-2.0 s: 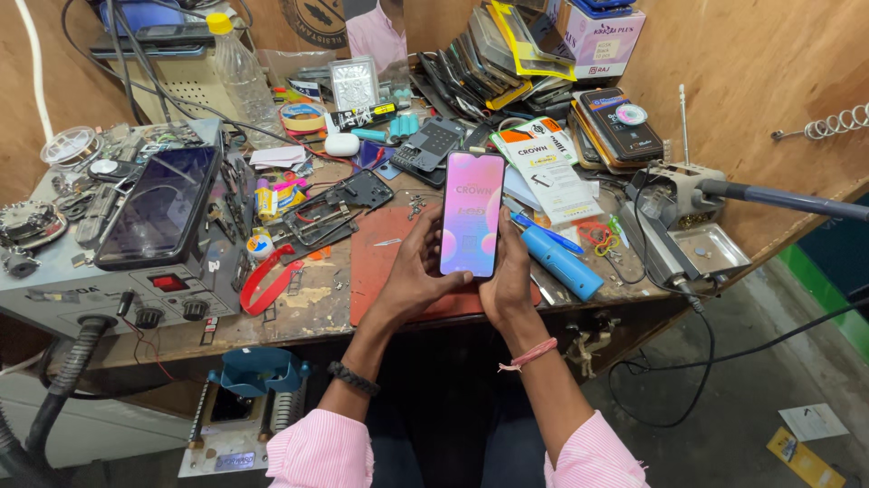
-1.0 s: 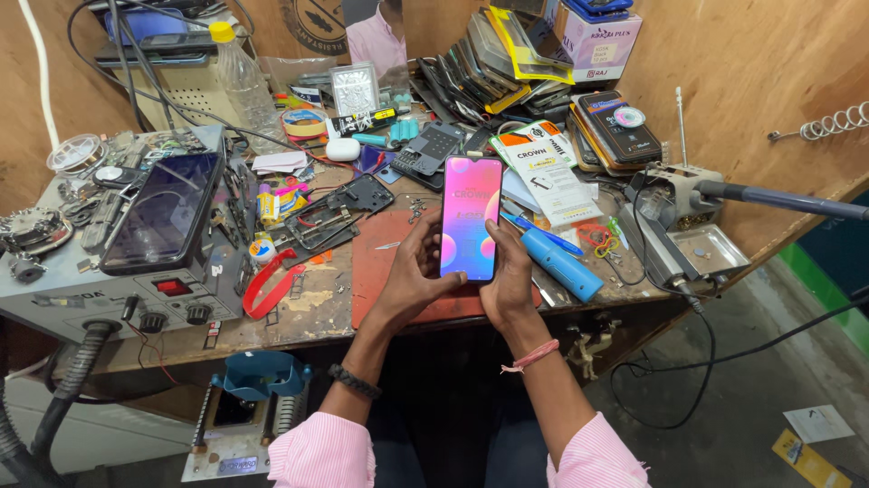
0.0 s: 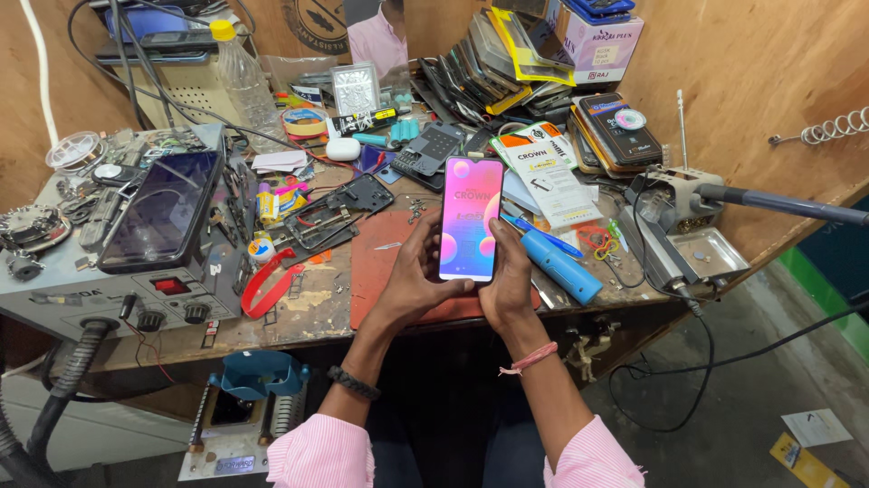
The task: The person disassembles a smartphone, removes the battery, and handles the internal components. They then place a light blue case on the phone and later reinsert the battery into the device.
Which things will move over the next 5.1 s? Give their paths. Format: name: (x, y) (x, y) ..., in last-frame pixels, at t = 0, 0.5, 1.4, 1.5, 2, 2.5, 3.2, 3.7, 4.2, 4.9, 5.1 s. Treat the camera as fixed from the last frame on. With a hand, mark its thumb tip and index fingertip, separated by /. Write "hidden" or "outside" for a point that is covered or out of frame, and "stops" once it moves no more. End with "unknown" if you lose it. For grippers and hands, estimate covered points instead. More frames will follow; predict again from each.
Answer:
smartphone body with open back: (471, 218) (471, 219) (464, 224) (463, 224) (474, 219) (464, 213) (426, 276) (428, 277) (438, 278) stops
left hand: (475, 287)/(457, 213) (469, 280)/(458, 216) (437, 232)/(450, 223) (439, 233)/(449, 223) (442, 257)/(441, 209) (392, 228)/(388, 205) (388, 250)/(380, 245) (384, 235)/(378, 226) (410, 264)/(407, 253) (412, 269)/(417, 247) (416, 267)/(421, 247)
right hand: (497, 223)/(480, 216) (497, 222)/(478, 212) (497, 225)/(477, 218) (497, 224)/(477, 217) (508, 217)/(475, 205) (492, 212)/(454, 215) (443, 302)/(417, 270) (443, 306)/(428, 263) (445, 306)/(441, 260) (461, 310)/(464, 250) (461, 309)/(462, 249)

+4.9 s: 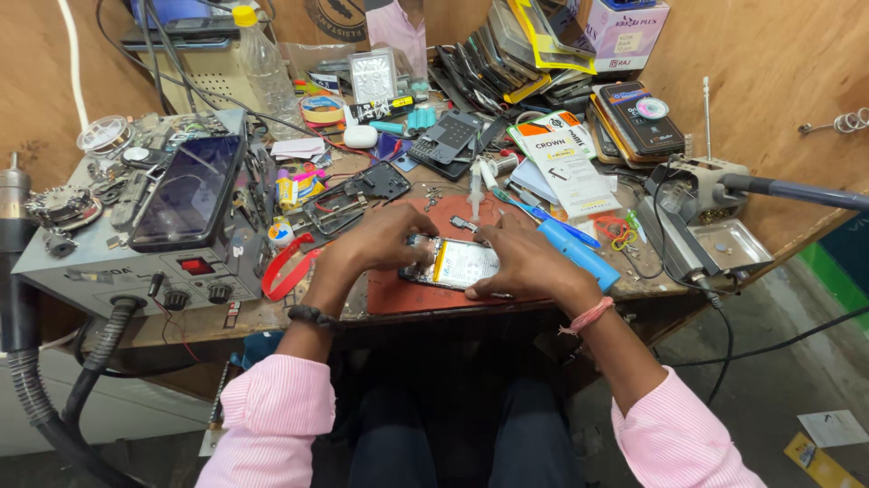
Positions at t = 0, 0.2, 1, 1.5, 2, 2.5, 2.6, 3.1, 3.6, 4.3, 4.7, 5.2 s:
smartphone body with open back: (456, 264) (457, 264) (455, 264) (458, 255) (451, 236) (478, 211) (482, 207) (487, 206) (493, 211) stops
left hand: (426, 256)/(432, 235) (430, 254)/(435, 235) (422, 276)/(422, 237) (424, 256)/(425, 238) (423, 228)/(427, 212) (488, 210)/(477, 205) (491, 207)/(483, 200) (501, 204)/(492, 196) (502, 207)/(489, 199) stops
right hand: (474, 298)/(478, 239) (474, 298)/(477, 238) (475, 300)/(480, 241) (476, 277)/(487, 254) (461, 262)/(457, 222) (480, 231)/(465, 213) (484, 227)/(468, 211) (483, 231)/(474, 212) stops

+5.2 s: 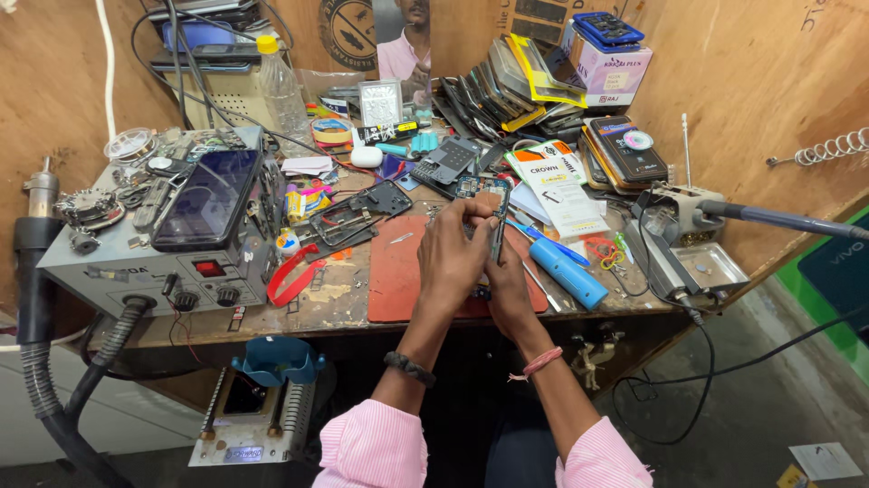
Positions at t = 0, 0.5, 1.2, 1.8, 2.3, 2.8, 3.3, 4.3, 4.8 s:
white phone battery with yellow edges: hidden (492, 246) (492, 241) (488, 247) (483, 248) (484, 246) (415, 252) hidden hidden
left hand: (492, 218)/(482, 213) (469, 230)/(454, 214) (491, 227)/(483, 222) (469, 213)/(461, 213) (465, 220)/(453, 222) (466, 219)/(456, 221) (399, 220)/(389, 225) (457, 215)/(446, 200) (472, 217)/(467, 210)
right hand: (478, 243)/(469, 224) (493, 249)/(489, 222) (526, 224)/(485, 211) (527, 225)/(482, 212) (519, 225)/(478, 213) (522, 223)/(484, 214) (532, 225)/(484, 215) (512, 228)/(478, 220) (516, 223)/(486, 217)

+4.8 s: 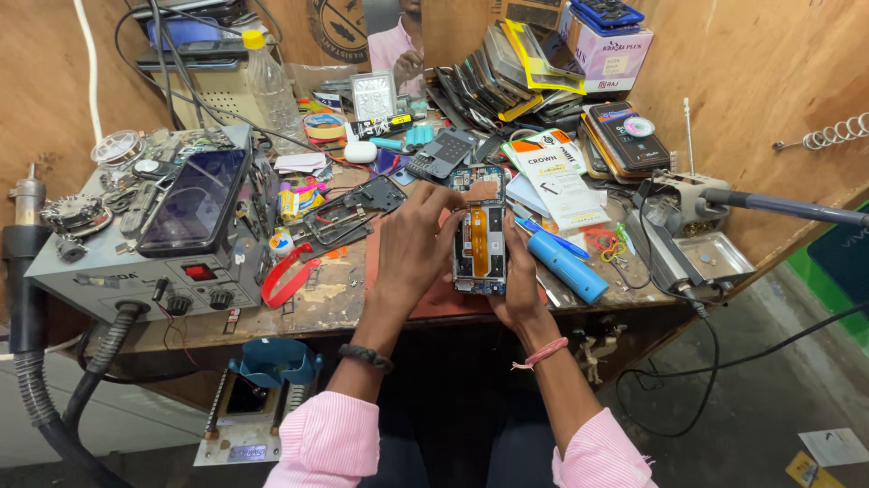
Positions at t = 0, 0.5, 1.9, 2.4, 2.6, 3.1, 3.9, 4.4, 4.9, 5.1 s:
smartphone body with open back: (479, 230) (478, 231) (479, 231) (477, 232) (477, 233) (476, 230) (438, 198) (357, 201) (424, 228) (437, 247)
phone display panel with green backing: hidden hidden hidden hidden hidden (501, 205) (483, 232) (516, 218) (589, 127) (565, 126)
left hand: (464, 213)/(458, 206) (463, 213)/(456, 207) (468, 210)/(458, 207) (467, 207)/(459, 206) (469, 213)/(457, 213) (499, 216)/(449, 198) (440, 171)/(420, 157) (319, 164)/(347, 166) (426, 185)/(422, 207) (473, 208)/(428, 210)
right hand: (510, 218)/(479, 212) (509, 220)/(478, 210) (508, 225)/(476, 213) (507, 225)/(477, 213) (508, 225)/(476, 213) (507, 222)/(479, 213) (512, 225)/(476, 218) (553, 200)/(505, 186) (607, 99)/(574, 117) (554, 131)/(579, 134)

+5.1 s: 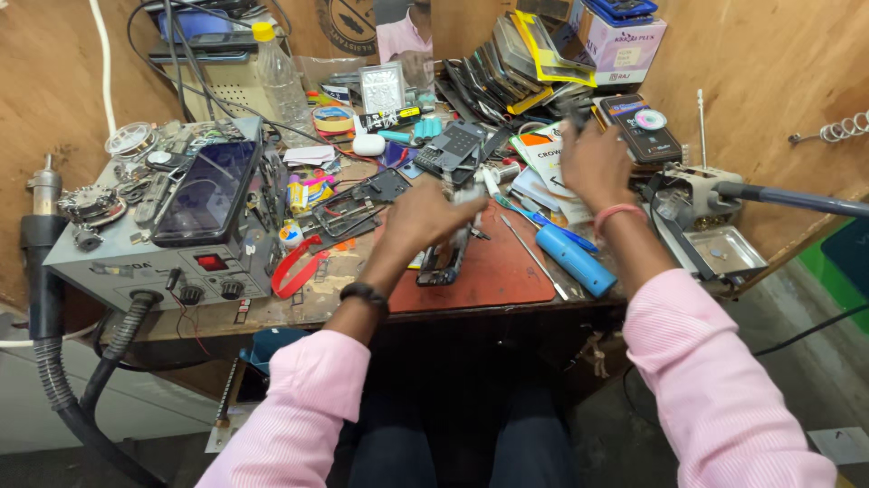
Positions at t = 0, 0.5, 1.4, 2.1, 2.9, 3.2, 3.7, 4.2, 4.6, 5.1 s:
smartphone body with open back: (445, 244) (473, 259) (462, 277) (471, 275) (481, 278) (502, 255) (472, 238) (448, 272) (437, 281) (441, 290)
white phone battery with yellow edges: (410, 251) (410, 251) (410, 251) (410, 251) (410, 251) (400, 252) (382, 233) (391, 238) stops
phone display panel with green backing: (576, 122) (561, 165) (569, 183) stops
left hand: (483, 204)/(437, 207) (493, 246)/(463, 237) (451, 229)/(452, 237) (455, 230)/(458, 235) (456, 235)/(447, 232) (430, 261)/(404, 238) (413, 242)/(408, 239) (414, 268)/(417, 280) (407, 271)/(408, 283) (403, 307)/(407, 313)
right hand: (565, 127)/(591, 130) (549, 181)/(586, 162) (482, 234)/(467, 230) (484, 238)/(471, 231) (492, 235)/(477, 232) (520, 219)/(509, 211) (479, 217)/(479, 199) (433, 300)/(420, 273) (432, 317)/(431, 244) (435, 325)/(418, 304)

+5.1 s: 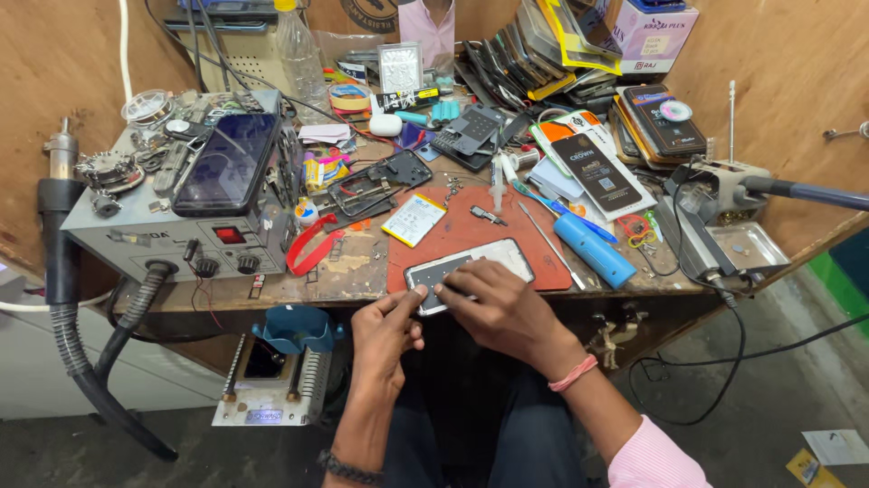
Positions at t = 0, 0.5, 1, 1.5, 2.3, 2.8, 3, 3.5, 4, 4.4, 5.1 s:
smartphone body with open back: (468, 272) (484, 265) (475, 272) (482, 268) (483, 266) (483, 266) (483, 266) (483, 266) (483, 266) (483, 266) (480, 279)
glue tube: (407, 99) (407, 99) (407, 99) (407, 99) (416, 90) (547, 281) (533, 309) (514, 342) (593, 303) (558, 225) (501, 232)
small black glue cap: hidden hidden hidden hidden hidden hidden (464, 318) (442, 341) (359, 238) stops
left hand: (422, 290)/(426, 297) (429, 293)/(440, 292) (417, 301)/(423, 298) (420, 228)/(406, 239) (411, 117)/(430, 100) (500, 316)/(495, 280) (454, 333)/(455, 302) (425, 323)/(421, 345) (371, 233)/(348, 227) (448, 313)/(430, 331) (443, 293)/(454, 308)
right hand: (456, 309)/(440, 286) (468, 296)/(456, 269) (447, 308)/(446, 279) (450, 306)/(448, 276) (465, 344)/(476, 310) (535, 289)/(498, 273) (511, 309)/(484, 301) (496, 338)/(477, 320) (575, 296)/(565, 275) (524, 229)/(526, 198) (466, 244)/(466, 217)

